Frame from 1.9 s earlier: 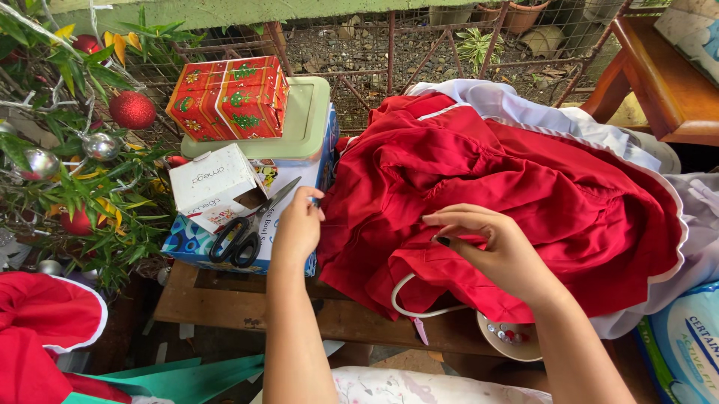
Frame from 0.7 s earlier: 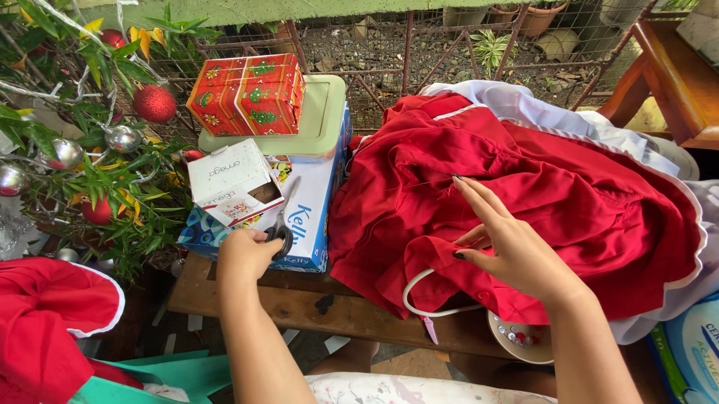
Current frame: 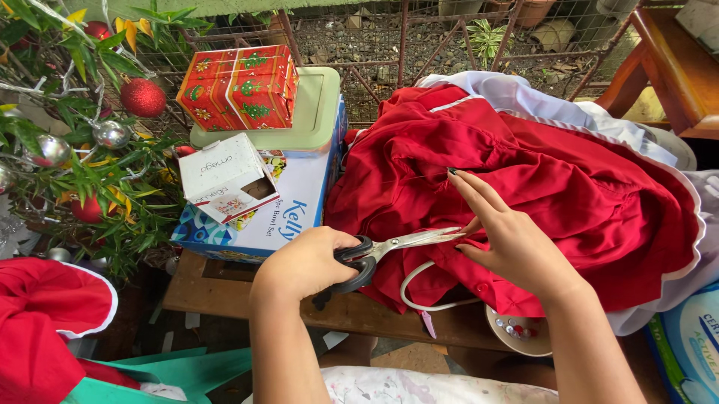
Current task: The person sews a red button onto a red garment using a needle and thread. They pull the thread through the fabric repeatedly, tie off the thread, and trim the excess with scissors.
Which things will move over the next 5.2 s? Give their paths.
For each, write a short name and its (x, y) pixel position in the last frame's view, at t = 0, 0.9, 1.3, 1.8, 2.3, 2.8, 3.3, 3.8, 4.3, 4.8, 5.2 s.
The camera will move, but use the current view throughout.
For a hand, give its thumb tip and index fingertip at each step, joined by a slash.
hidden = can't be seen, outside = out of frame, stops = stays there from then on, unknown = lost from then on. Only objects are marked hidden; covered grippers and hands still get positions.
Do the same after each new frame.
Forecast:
black-handled scissors: (380, 250) (380, 253) (369, 245) (375, 252) (379, 251) (376, 251) (378, 251) (379, 251) (379, 251) (373, 245) (351, 221)
left hand: (351, 276)/(358, 265) (350, 274)/(357, 265) (342, 272)/(347, 264) (347, 277)/(356, 268) (349, 276)/(360, 265) (347, 274)/(359, 262) (350, 276)/(360, 265) (351, 274)/(362, 266) (353, 274)/(363, 263) (351, 266)/(358, 262) (334, 248)/(335, 238)
right hand: (463, 252)/(450, 170) (465, 254)/(452, 168) (463, 251)/(454, 167) (467, 252)/(454, 165) (466, 250)/(453, 165) (468, 252)/(454, 166) (467, 251)/(453, 167) (467, 251)/(453, 166) (467, 250)/(455, 165) (470, 250)/(457, 165) (468, 240)/(465, 160)

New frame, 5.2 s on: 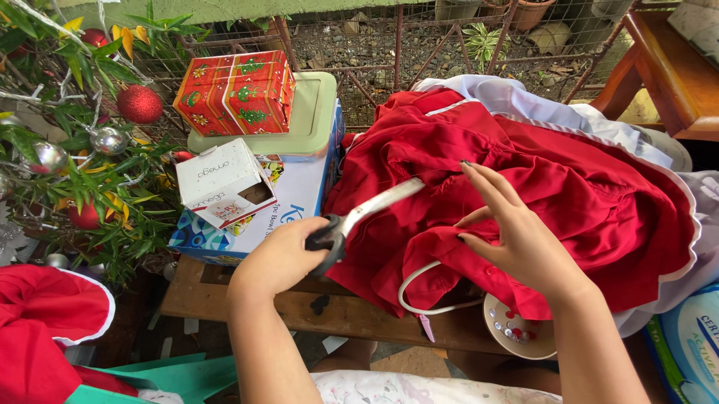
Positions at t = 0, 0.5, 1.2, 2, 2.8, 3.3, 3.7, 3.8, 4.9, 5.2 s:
black-handled scissors: (348, 223) (299, 236) (287, 202) (284, 216) stops
needle with red thread: (457, 229) (466, 218) (487, 140) (448, 184) (449, 196) (471, 213) (461, 199) (462, 199) (467, 203) (461, 197)
left hand: (331, 251)/(333, 241) (285, 263)/(283, 251) (301, 223)/(273, 195) (428, 187)/(435, 179) (415, 187)/(415, 180) (457, 214)/(458, 207) (453, 197)/(453, 196) (454, 197)/(453, 195) (455, 208)/(457, 199) (447, 204)/(447, 193)
right hand: (464, 242)/(460, 162) (474, 222)/(490, 148) (561, 191)/(501, 139) (490, 223)/(480, 166) (484, 205)/(478, 214) (483, 210)/(474, 217) (469, 213)/(460, 200) (470, 212)/(462, 202) (474, 211)/(465, 209) (481, 208)/(456, 213)

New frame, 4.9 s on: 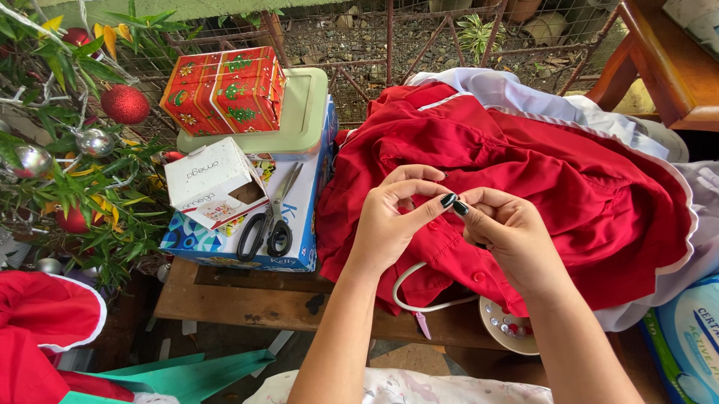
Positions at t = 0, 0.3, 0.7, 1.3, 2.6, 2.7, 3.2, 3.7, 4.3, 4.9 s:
needle with red thread: (457, 199) (451, 192) (468, 200) (471, 198) (473, 193) (473, 192) (472, 197) (469, 196) (451, 187) (462, 185)
left hand: (445, 204)/(447, 194) (437, 200)/(437, 189) (453, 210)/(455, 196) (465, 210)/(463, 197) (458, 202)/(466, 188) (454, 203)/(466, 185) (465, 207)/(463, 190) (448, 202)/(448, 192) (442, 193)/(443, 185) (454, 198)/(456, 187)
right hand: (465, 207)/(455, 204) (471, 203)/(447, 209) (483, 196)/(460, 193) (487, 201)/(477, 193) (483, 206)/(479, 191) (482, 205)/(481, 191) (484, 203)/(484, 197) (485, 203)/(486, 202) (469, 205)/(453, 195) (471, 197)/(462, 200)

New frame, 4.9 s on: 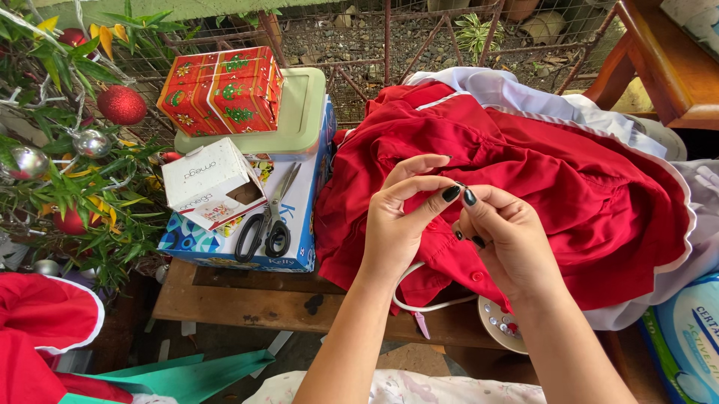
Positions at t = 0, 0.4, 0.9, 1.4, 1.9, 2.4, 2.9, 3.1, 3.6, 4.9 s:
needle with red thread: (461, 185) (461, 188) (461, 190) (454, 190) (450, 181) (456, 196) (449, 193) (470, 200) (474, 197) (463, 190)
left hand: (453, 198)/(455, 188) (452, 199)/(456, 185) (453, 196)/(454, 186) (449, 192)/(446, 188) (436, 186)/(438, 173) (447, 205)/(450, 191) (436, 197)/(434, 187) (458, 205)/(456, 194) (463, 208)/(464, 196) (454, 200)/(457, 183)
right hand: (470, 198)/(461, 201) (465, 200)/(458, 197) (461, 198)/(456, 194) (460, 202)/(456, 196) (466, 195)/(459, 196) (465, 203)/(454, 204) (469, 199)/(450, 206) (484, 197)/(465, 196) (486, 203)/(479, 196) (474, 197)/(468, 195)

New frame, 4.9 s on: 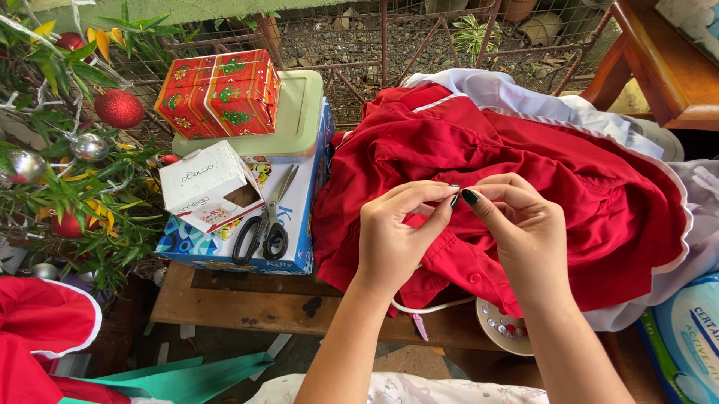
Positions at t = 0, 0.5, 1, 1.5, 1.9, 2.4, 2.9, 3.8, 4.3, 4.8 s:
needle with red thread: (460, 191) (459, 188) (460, 187) (461, 194) (458, 206) (458, 201) (421, 191) (465, 199) (454, 200) (449, 196)
left hand: (450, 201)/(454, 184) (450, 197)/(450, 186) (446, 196)/(452, 181) (448, 201)/(455, 191) (445, 209)/(458, 208) (434, 210)/(445, 209) (400, 187)/(408, 187) (454, 215)/(458, 205) (433, 200)/(435, 184) (418, 200)/(419, 191)
right hand: (470, 198)/(464, 195) (469, 202)/(466, 194) (472, 206)/(476, 187) (473, 207)/(471, 193) (475, 215)/(472, 208) (481, 211)/(475, 195) (485, 205)/(467, 211) (481, 190)/(470, 193) (478, 213)/(465, 194) (485, 204)/(477, 191)

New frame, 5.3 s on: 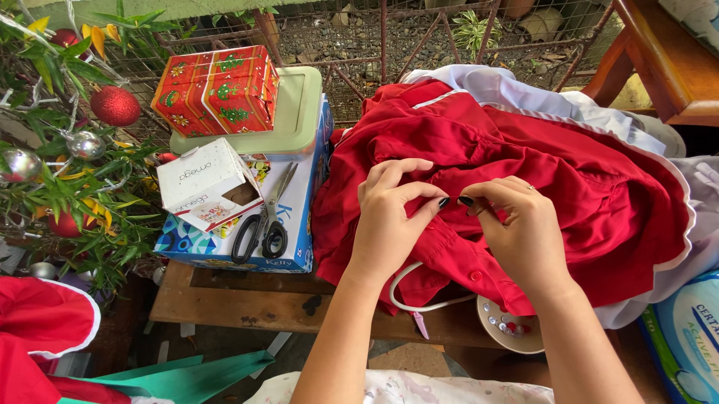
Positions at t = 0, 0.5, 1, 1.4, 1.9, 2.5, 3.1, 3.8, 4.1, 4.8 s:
needle with red thread: (454, 199) (446, 189) (464, 197) (467, 196) (461, 188) (459, 191) (461, 188) (465, 192) (456, 195) (462, 186)
left hand: (441, 203)/(441, 195) (437, 193)/(434, 184) (454, 204)/(455, 191) (458, 201)/(459, 191) (449, 191)/(449, 180) (449, 199)/(452, 183) (452, 196)/(455, 184) (452, 203)/(457, 189) (444, 202)/(453, 191) (442, 198)/(451, 204)
right hand: (476, 206)/(468, 191) (466, 199)/(458, 196) (477, 196)/(466, 195) (476, 202)/(472, 193) (468, 203)/(462, 191) (474, 203)/(466, 190) (475, 194)/(472, 184) (484, 196)/(481, 184) (477, 206)/(467, 193) (485, 196)/(485, 182)

